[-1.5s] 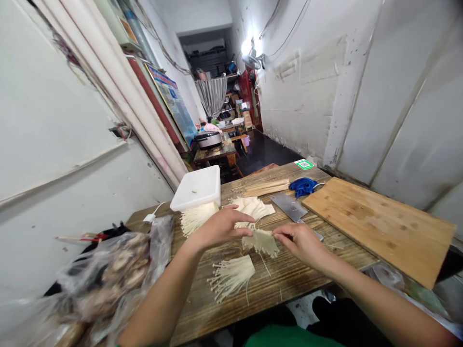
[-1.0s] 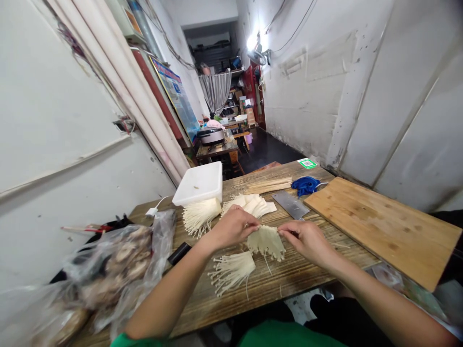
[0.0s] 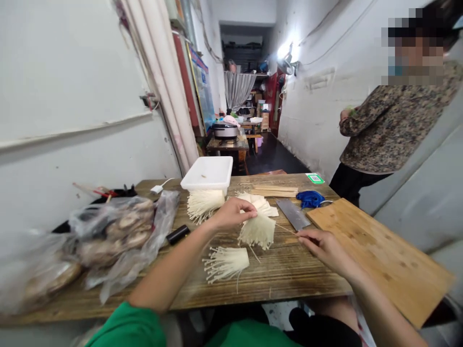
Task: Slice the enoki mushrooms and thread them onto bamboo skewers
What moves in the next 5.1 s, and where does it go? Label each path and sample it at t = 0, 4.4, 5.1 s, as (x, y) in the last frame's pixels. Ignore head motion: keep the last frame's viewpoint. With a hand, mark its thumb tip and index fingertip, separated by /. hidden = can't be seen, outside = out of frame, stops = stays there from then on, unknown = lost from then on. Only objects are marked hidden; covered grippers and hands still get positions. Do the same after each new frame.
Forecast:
bamboo skewer threaded with enoki mushrooms: (258, 229) (195, 180) (198, 180)
left hand: (258, 215)/(256, 217) (177, 262)/(185, 258) (249, 241)/(252, 238)
right hand: (298, 238)/(293, 238) (204, 176)/(206, 177) (327, 247)/(322, 247)

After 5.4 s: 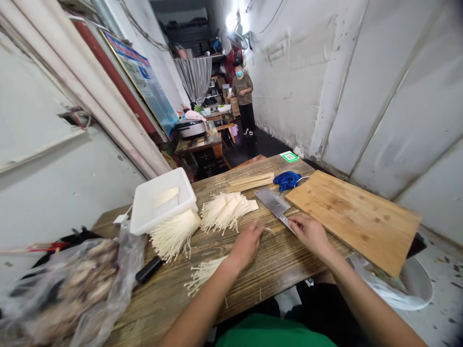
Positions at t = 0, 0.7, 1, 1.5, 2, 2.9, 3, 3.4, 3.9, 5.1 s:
flat slice of enoki mushrooms: hidden hidden hidden hidden hidden hidden hidden (218, 203) (215, 201) (196, 271)
thin bamboo skewer: hidden hidden hidden hidden (216, 179) (263, 230) (264, 231) (265, 231) (269, 232) (257, 243)
left hand: (259, 235)/(265, 228) (174, 293)/(179, 281) (186, 289)/(191, 276) (205, 283)/(210, 268) (211, 227)/(210, 214) (224, 200)/(223, 197) (223, 199)/(222, 197) (224, 198)/(223, 199) (217, 192)/(215, 194) (192, 255)/(194, 251)
right hand: (290, 221)/(285, 222) (255, 186)/(254, 186) (252, 184)/(253, 186) (241, 184)/(241, 185) (226, 186)/(226, 188) (270, 242)/(268, 240) (270, 242)/(268, 240) (271, 241)/(269, 239) (275, 241)/(272, 239) (256, 249)/(235, 243)

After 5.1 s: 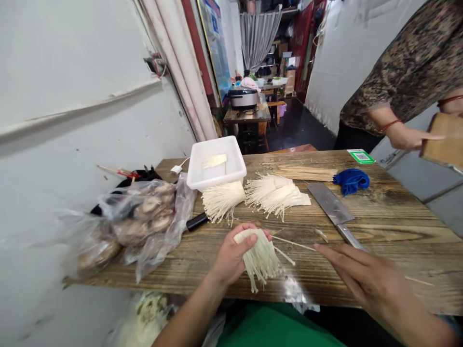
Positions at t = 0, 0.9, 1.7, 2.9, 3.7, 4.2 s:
left hand: (259, 237)/(255, 231) (261, 240)/(260, 233) (260, 239)/(260, 232) (270, 248)/(272, 243) stops
right hand: (339, 264)/(314, 245) (337, 265)/(312, 249) (337, 264)/(312, 249) (339, 264)/(312, 253) (348, 265)/(320, 254) (345, 263)/(316, 254)

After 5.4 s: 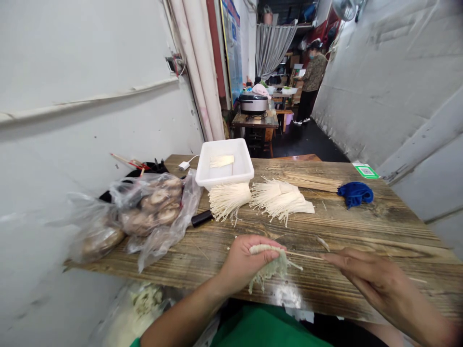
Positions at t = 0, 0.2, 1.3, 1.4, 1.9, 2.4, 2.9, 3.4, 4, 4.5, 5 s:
flat slice of enoki mushrooms: (270, 262) (271, 262) (274, 264) (274, 265) (274, 252) (279, 256) (285, 264) (290, 268) (290, 269) (289, 267) (287, 269)
thin bamboo skewer: (344, 263) (343, 262) (341, 262) (338, 261) (335, 256) (340, 260) (353, 273) (355, 275) (346, 270) (339, 265) (333, 264)
left hand: (283, 254)/(283, 249) (282, 254)/(284, 250) (286, 257)/(288, 252) (286, 256)/(288, 251) (281, 255)/(281, 229) (278, 252)/(283, 242) (285, 261)/(292, 254) (290, 267)/(296, 259) stops
right hand: (344, 268)/(318, 254) (344, 267)/(318, 254) (338, 264)/(315, 256) (337, 263)/(314, 257) (334, 258)/(313, 250) (344, 266)/(322, 257) (357, 277)/(328, 263) (359, 277)/(329, 266) (349, 272)/(324, 264) (341, 268)/(317, 259) (334, 266)/(311, 259)

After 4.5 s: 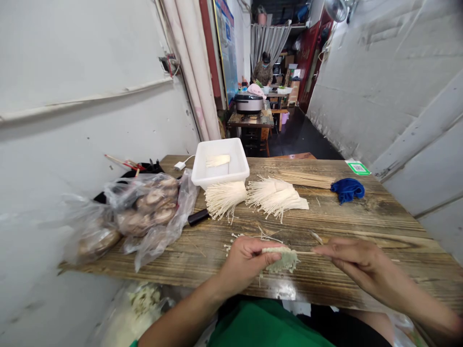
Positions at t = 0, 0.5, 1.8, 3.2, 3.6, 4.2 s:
flat slice of enoki mushrooms: (281, 258) (279, 260) (282, 282) (279, 291) (280, 292) (283, 302)
thin bamboo skewer: (328, 254) (323, 254) (325, 301) hidden hidden hidden
left hand: (282, 257)/(287, 249) (282, 260)/(287, 251) (274, 301)/(287, 296) (268, 316)/(279, 299) (269, 313)/(280, 301) (280, 316)/(287, 297)
right hand: (330, 257)/(308, 250) (324, 255)/(302, 250) (328, 320)/(298, 293) unknown

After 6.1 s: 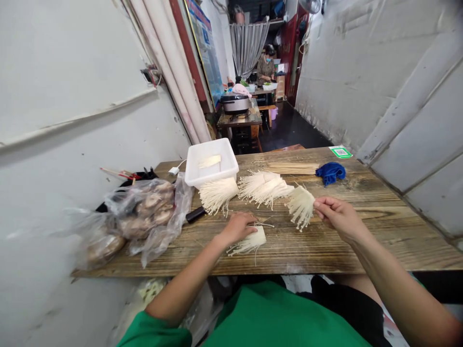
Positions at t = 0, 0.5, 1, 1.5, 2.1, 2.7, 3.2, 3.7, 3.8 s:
flat slice of enoki mushrooms: (302, 204) (299, 209) (305, 209) (305, 211) (292, 192) (201, 148) (198, 153) (204, 159) (203, 158)
thin bamboo skewer: (326, 211) (328, 220) (334, 231) (334, 235) (312, 205) (218, 145) (211, 157) (216, 163) (216, 163)
fan-shaped slice of enoki mushrooms: (248, 240) (248, 241) (246, 229) (244, 201) (240, 233) (234, 226) stops
left hand: (256, 231)/(259, 222) (259, 233)/(260, 229) (258, 218)/(254, 217) (238, 191)/(240, 191) (250, 226)/(250, 222) (203, 235)/(203, 225) unknown
right hand: (312, 202)/(314, 208) (312, 209)/(315, 216) (317, 208)/(321, 213) (318, 214)/(320, 215) (304, 202)/(297, 195) (214, 147)/(211, 146) (201, 147)/(203, 149) (212, 153)/(216, 155) (224, 149)/(229, 152)

